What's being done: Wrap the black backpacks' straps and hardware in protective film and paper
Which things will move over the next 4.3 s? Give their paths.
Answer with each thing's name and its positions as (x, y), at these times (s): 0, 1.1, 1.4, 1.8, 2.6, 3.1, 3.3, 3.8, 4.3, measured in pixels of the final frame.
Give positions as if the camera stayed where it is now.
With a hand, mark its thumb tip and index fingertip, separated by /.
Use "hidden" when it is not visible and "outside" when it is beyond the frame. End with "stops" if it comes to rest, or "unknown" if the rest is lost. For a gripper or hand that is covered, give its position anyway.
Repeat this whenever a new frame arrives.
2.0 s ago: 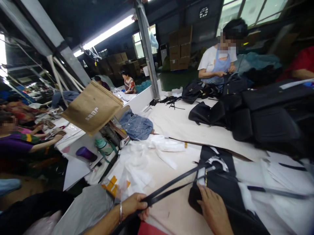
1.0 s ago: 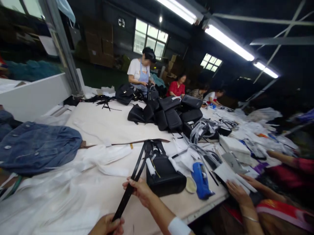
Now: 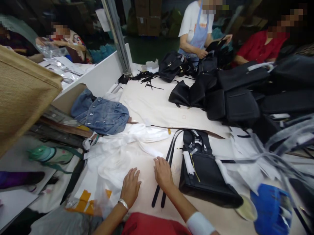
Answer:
clear plastic film sleeve: hidden hidden hidden hidden (136, 186) (136, 188) (139, 194) (150, 200) (145, 194)
left hand: (139, 182)/(141, 172) (114, 169)/(113, 170) (114, 168)/(114, 169) (109, 175)/(110, 167) (133, 180)/(133, 181) (131, 178)/(130, 183) (135, 197)/(140, 184) (147, 196)/(143, 202) (151, 192)/(144, 191)
right hand: (158, 168)/(155, 160) (133, 181)/(134, 172) (138, 184)/(137, 182) (142, 186)/(142, 183) (148, 200)/(144, 183) (143, 189)/(144, 192) (145, 193)/(145, 196) (159, 205)/(160, 206) unknown

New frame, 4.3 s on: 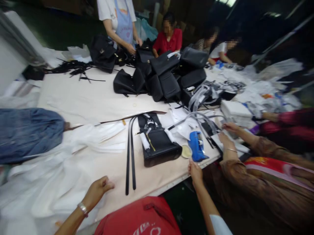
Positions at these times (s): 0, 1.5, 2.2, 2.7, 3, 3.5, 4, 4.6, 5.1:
clear plastic film sleeve: (111, 189) (106, 188) (94, 196) (92, 190) (96, 185) (101, 184) (99, 182) (100, 184) (104, 182)
left hand: (118, 182)/(110, 186) (104, 193)/(104, 196) (98, 189)/(95, 191) (85, 191)/(83, 192) (90, 192)/(88, 191) (97, 187)/(95, 187) (92, 185)/(92, 186) (95, 190)/(94, 189) (104, 184)/(102, 185)

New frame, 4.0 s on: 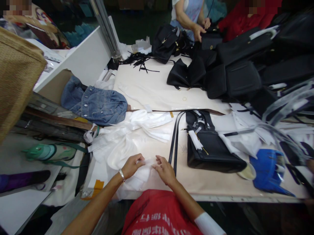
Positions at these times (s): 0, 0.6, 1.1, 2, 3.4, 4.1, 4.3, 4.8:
clear plastic film sleeve: (150, 163) (152, 166) (154, 165) (152, 168) (152, 166) (156, 163) (157, 162) (161, 158)
left hand: (146, 163)/(144, 163) (149, 169)/(148, 168) (154, 167)/(152, 167) (151, 169)/(148, 168) (153, 166)/(150, 166) (157, 163)/(155, 165) (159, 162)/(156, 164) (161, 159)/(158, 161)
right hand: (153, 166)/(155, 159) (154, 161)/(156, 166) (158, 157)/(159, 167) (169, 161)/(171, 163) (166, 155)/(167, 158) (165, 154)/(165, 157) (167, 151)/(168, 153) (169, 148)/(169, 151)

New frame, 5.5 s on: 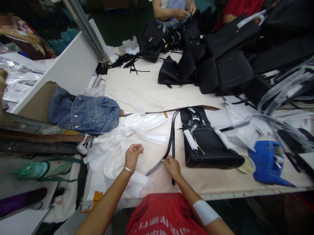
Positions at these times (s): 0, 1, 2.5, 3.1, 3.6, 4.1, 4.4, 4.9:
clear plastic film sleeve: (154, 170) (152, 161) (161, 169) (156, 165) (168, 156) (165, 158) (155, 169) (156, 158)
left hand: (144, 148)/(142, 146) (154, 164)/(153, 165) (161, 168)/(160, 167) (157, 162)/(155, 164) (167, 154)/(168, 156) (164, 157)/(165, 160) (153, 161)/(154, 160) (155, 155)/(157, 158)
right hand: (164, 160)/(167, 162) (172, 172)/(177, 172) (168, 164)/(170, 166) (170, 153)/(172, 155) (175, 154)/(173, 153) (171, 156)/(169, 155) (161, 165)/(164, 168) (159, 155)/(161, 156)

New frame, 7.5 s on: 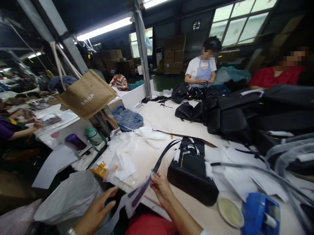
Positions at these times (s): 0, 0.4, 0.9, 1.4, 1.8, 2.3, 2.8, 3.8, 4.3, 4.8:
black backpack with long straps: (192, 172) (186, 163) (187, 160) (193, 161) (201, 164) (205, 165) (201, 159) (200, 152) (198, 152) (196, 156)
clear plastic film sleeve: (137, 195) (151, 173) (146, 166) (152, 166) (163, 165) (174, 164) (178, 156) (183, 150) (185, 149) (188, 147)
right hand: (152, 176)/(154, 171) (158, 165)/(157, 163) (152, 158)/(151, 160) (161, 157)/(158, 158) (173, 158)/(169, 158) (182, 156)/(178, 158) (184, 150)/(181, 155) (187, 150)/(185, 149) (188, 151)/(186, 149) (190, 149)/(187, 146)

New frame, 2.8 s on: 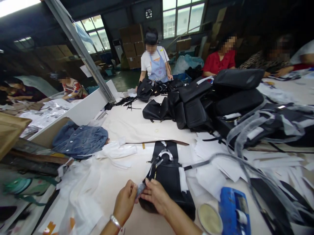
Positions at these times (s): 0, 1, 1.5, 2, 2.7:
black backpack with long straps: (168, 181) (169, 165) (168, 162) (167, 169) (166, 179)
clear plastic film sleeve: (140, 190) (150, 171) (153, 166) (156, 161) (157, 160)
right hand: (146, 179)/(146, 184) (154, 170)/(153, 167) (157, 166)/(155, 164) (160, 161)/(157, 159) (164, 158)/(163, 158)

